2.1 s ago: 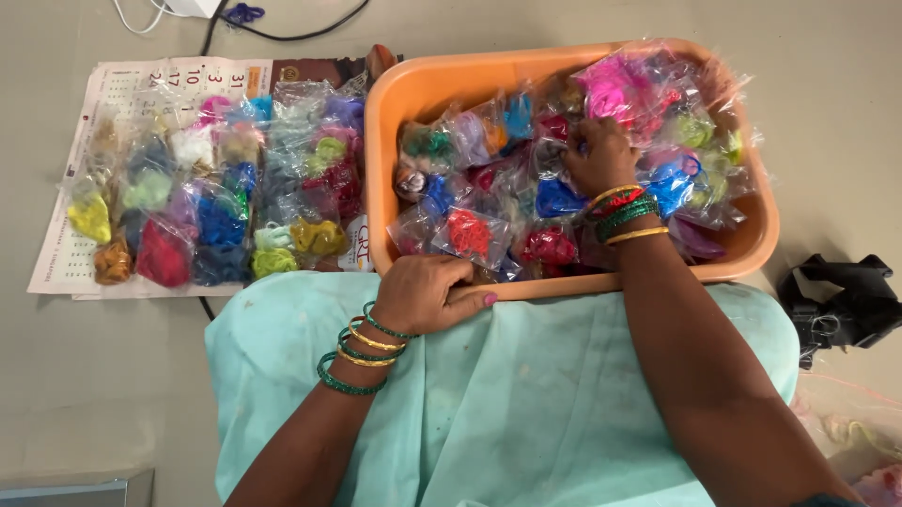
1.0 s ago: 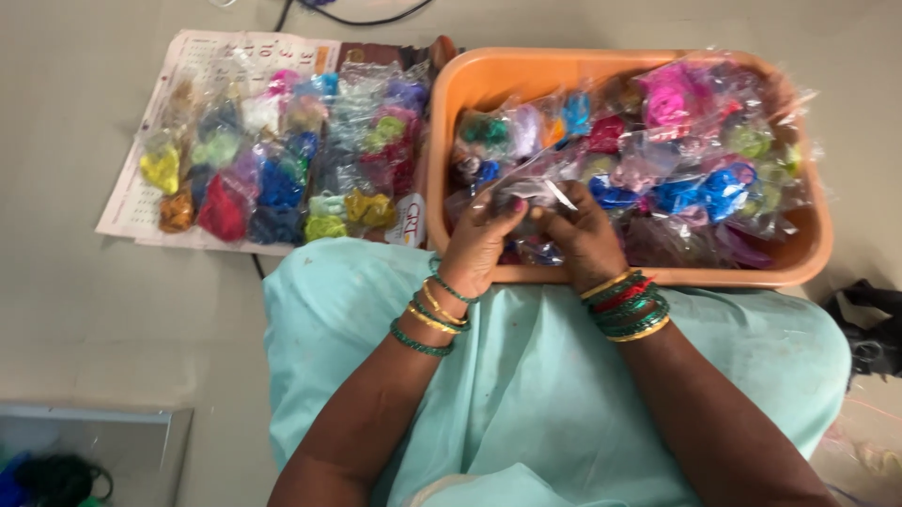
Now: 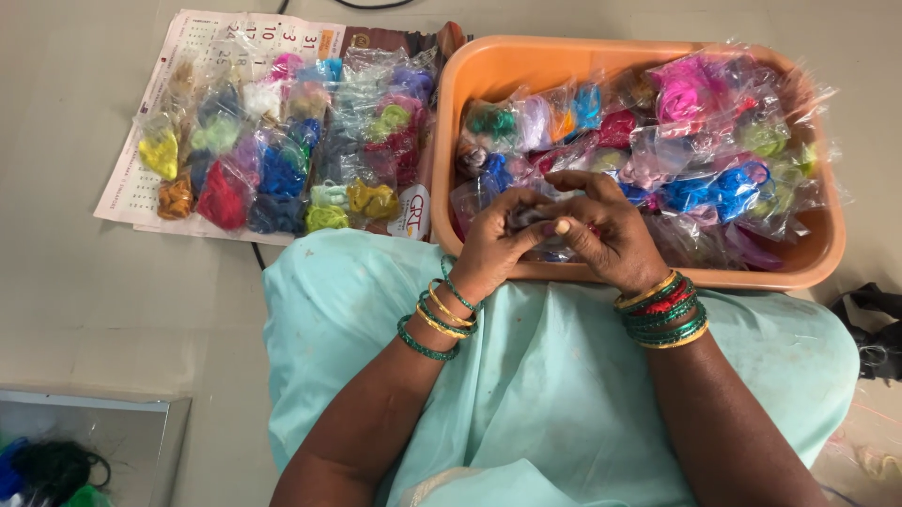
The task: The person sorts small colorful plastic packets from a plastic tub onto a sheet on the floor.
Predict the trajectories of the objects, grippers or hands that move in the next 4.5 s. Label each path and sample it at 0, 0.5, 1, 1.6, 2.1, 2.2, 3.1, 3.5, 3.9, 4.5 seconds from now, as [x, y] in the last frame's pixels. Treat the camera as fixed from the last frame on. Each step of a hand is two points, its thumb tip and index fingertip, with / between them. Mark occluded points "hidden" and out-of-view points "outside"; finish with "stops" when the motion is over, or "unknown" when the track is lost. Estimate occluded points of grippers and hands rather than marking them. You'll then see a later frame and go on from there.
dark grey thread packet: [538, 215] [192, 164] [159, 202] [132, 185] stops
lavender thread packet: [533, 121] [533, 121] [533, 121] [533, 121] [533, 121] [524, 117] [520, 217] [321, 154] [364, 206] [347, 204]
left hand: [553, 226]/[547, 209] [175, 152]/[166, 145] [150, 200]/[152, 187] [422, 164]/[419, 125] [482, 194]/[490, 176] [482, 195]/[490, 177] [521, 223]/[523, 196] [323, 158]/[307, 148] [363, 196]/[344, 189] [451, 186]/[441, 166]
right hand: [559, 225]/[547, 209] [533, 223]/[538, 212] [538, 228]/[542, 209] [529, 231]/[543, 205] [533, 155]/[548, 125] [526, 142]/[550, 114] [562, 202]/[561, 193] [499, 278]/[519, 246] [506, 275]/[510, 246] [499, 242]/[506, 237]

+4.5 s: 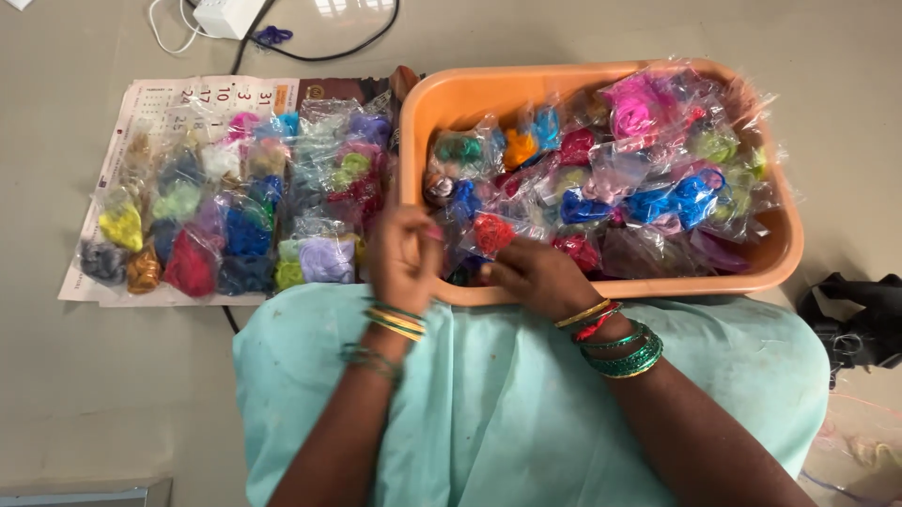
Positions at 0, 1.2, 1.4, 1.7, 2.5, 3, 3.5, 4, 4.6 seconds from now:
teal green thread packet: [459, 148] [514, 183] [475, 217] [351, 196] [364, 166] [399, 161] [406, 146] [420, 144] [420, 144]
off-white thread packet: hidden [467, 163] [467, 163] [467, 163] [467, 163] [467, 163] [467, 163] [487, 178] [490, 216]
orange plastic tub: [598, 183] [598, 183] [598, 183] [598, 183] [641, 173] [627, 166] [627, 166] [649, 179] [649, 179]
left hand: [433, 230]/[421, 212] [504, 243]/[466, 195] [454, 229]/[451, 224] [344, 216]/[318, 192] [338, 150]/[327, 145] [381, 143]/[367, 125] [377, 119]/[375, 100] [497, 265]/[472, 213] [474, 225]/[469, 202]
right hand: [487, 280]/[494, 273] [515, 217]/[526, 198] [503, 242]/[502, 238] [507, 313]/[519, 286] [552, 277]/[571, 282] [550, 280]/[566, 283] [549, 276]/[564, 276] [509, 199]/[515, 191] [526, 247]/[503, 213]

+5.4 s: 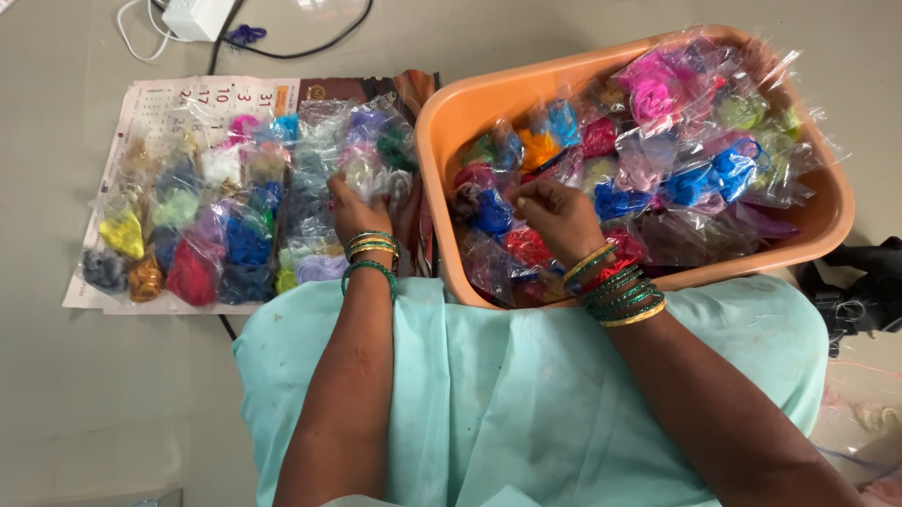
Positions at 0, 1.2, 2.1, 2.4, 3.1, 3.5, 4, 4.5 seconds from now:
off-white thread packet: [381, 183] [408, 201] stops
royal blue thread packet: [492, 213] [488, 225] [520, 272] [531, 254] [497, 257] [473, 244] [494, 242] [455, 241]
left hand: [380, 197]/[343, 177] [385, 214]/[352, 186] [501, 248]/[468, 186] [518, 271]/[509, 235] [515, 270]/[517, 239] [479, 253]/[486, 219] [486, 252]/[474, 210] [469, 251]/[454, 235]
right hand: [522, 203]/[513, 197] [491, 240]/[496, 219] [527, 279]/[505, 263] [535, 253]/[525, 228] [529, 295]/[497, 255] [518, 258]/[518, 232] [523, 248]/[526, 237] [524, 260]/[507, 228]

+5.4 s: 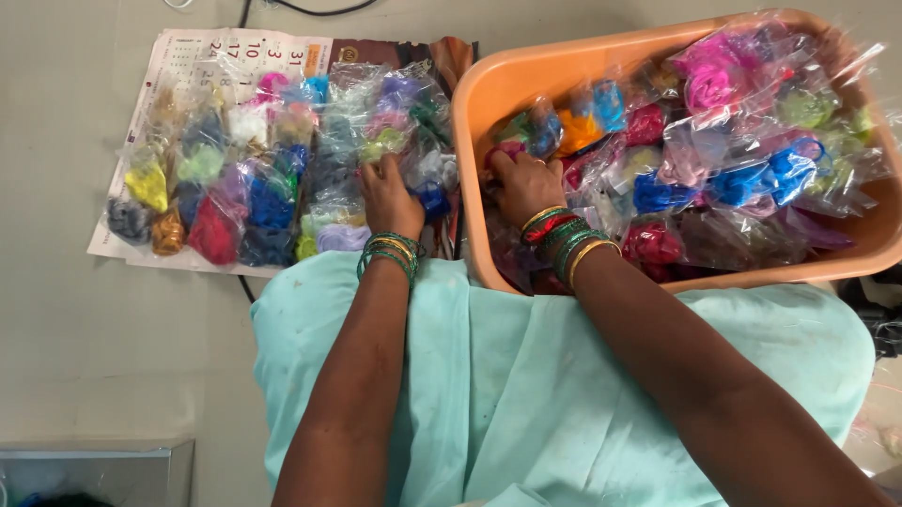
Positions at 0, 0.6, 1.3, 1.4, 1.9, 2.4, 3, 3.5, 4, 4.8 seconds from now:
brownish grey thread packet: [492, 183] [478, 212] [388, 211] [389, 214] stops
purple thread packet: [506, 152] [506, 152] [506, 152] [506, 152] [498, 155] [462, 165] [417, 214] [418, 226] [416, 234] [416, 234]
orange thread packet: [578, 131] [578, 131] [578, 131] [578, 131] [578, 131] [578, 131] [578, 131] [570, 121] [522, 126] [241, 176]
left hand: [402, 193]/[396, 161] [494, 233]/[471, 164] [381, 220]/[379, 195] [383, 221]/[378, 191] [366, 206]/[356, 176] [455, 200]/[432, 136] [426, 228]/[419, 204] [401, 229]/[396, 197] [430, 203]/[390, 159] [224, 190]/[217, 185]
right hand: [499, 184]/[494, 166] [483, 197]/[482, 177] [569, 141]/[571, 132] [560, 147]/[561, 141] [509, 194]/[511, 178] [526, 192]/[497, 173] [516, 203]/[491, 180] [571, 148]/[579, 124] [566, 149]/[552, 128] [465, 241]/[465, 180]

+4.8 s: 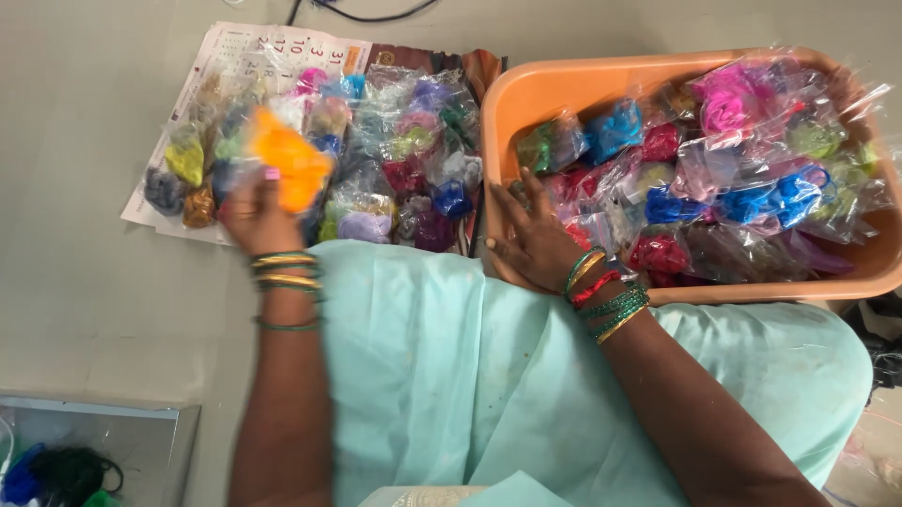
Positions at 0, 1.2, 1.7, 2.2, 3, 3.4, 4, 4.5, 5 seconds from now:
orange thread packet: [289, 159] [259, 227] stops
green thread packet: [538, 148] [543, 155] [515, 190] [177, 210] [208, 214] [250, 188] stops
sky blue thread packet: [615, 130] [615, 130] [615, 130] [615, 130] [639, 132] [616, 135] [541, 197] [187, 212] [208, 217]
left hand: [270, 172]/[263, 167] [447, 221]/[421, 190] [495, 226]/[450, 159] [199, 215]/[163, 228] [205, 244]/[180, 236] [338, 224]/[319, 204] [534, 216]/[518, 173] [198, 228]/[170, 225] [229, 236]/[185, 237]
right hand: [491, 243]/[498, 185] [565, 179]/[572, 158] [564, 162]/[565, 158] [522, 199]/[526, 175] [628, 153]/[699, 128] [627, 153]/[645, 141] [572, 173]/[577, 163] [596, 184]/[609, 163] [620, 177]/[622, 162]

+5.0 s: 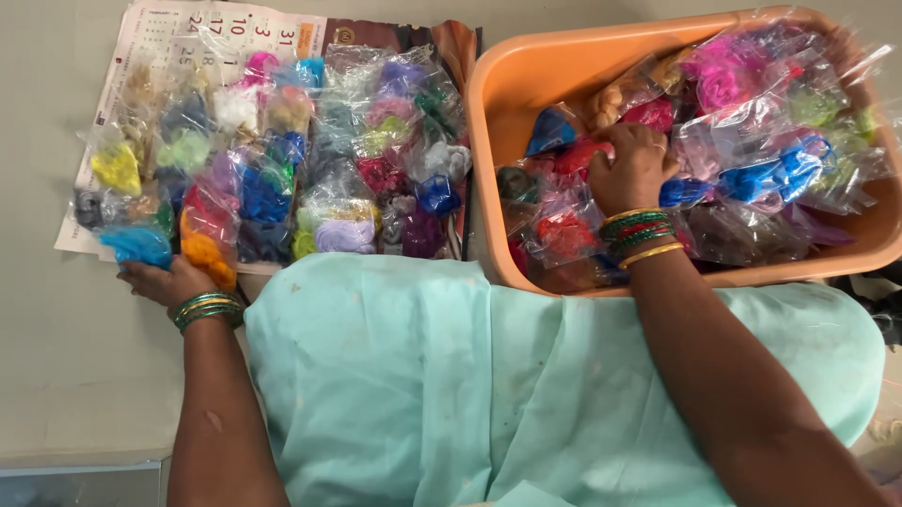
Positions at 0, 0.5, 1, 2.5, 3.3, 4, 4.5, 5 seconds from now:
sky blue thread packet: [138, 245] [153, 256] stops
crimson thread packet: [581, 156] [572, 159] [579, 228] [219, 214] [221, 292] stops
medium blue thread packet: [551, 130] [551, 130] [551, 130] [551, 130] [554, 122] [587, 77] [486, 202] [392, 121]
left hand: [172, 255]/[118, 261] [218, 351]/[200, 353] [532, 270]/[511, 202] [246, 259]/[223, 237] [525, 233]/[545, 195] [529, 225]/[544, 190] [506, 230]/[486, 174] [377, 112]/[355, 103]
right hand: [600, 155]/[600, 138] [592, 151]/[593, 138] [573, 204]/[572, 212] [587, 183]/[597, 174] [559, 138]/[564, 111] [576, 127]/[577, 99] [529, 228]/[510, 218] [509, 218]/[511, 196]

